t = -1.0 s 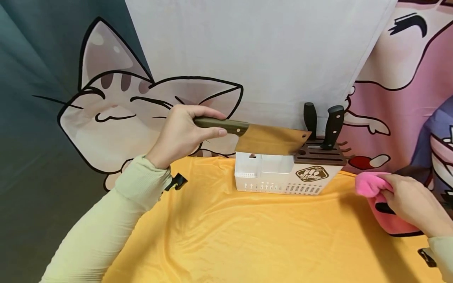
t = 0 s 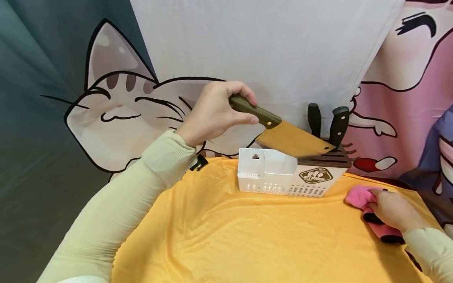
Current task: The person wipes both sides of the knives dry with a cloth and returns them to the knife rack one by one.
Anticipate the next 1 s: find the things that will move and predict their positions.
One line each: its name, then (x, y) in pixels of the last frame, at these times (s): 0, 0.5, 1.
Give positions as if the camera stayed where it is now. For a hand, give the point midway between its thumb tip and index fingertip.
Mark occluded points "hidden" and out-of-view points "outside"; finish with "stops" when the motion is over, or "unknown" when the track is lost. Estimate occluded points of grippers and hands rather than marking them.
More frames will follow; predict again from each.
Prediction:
cleaver with olive wooden handle: (283, 134) (301, 133) (315, 130)
left hand: (257, 114) (287, 104) (326, 94)

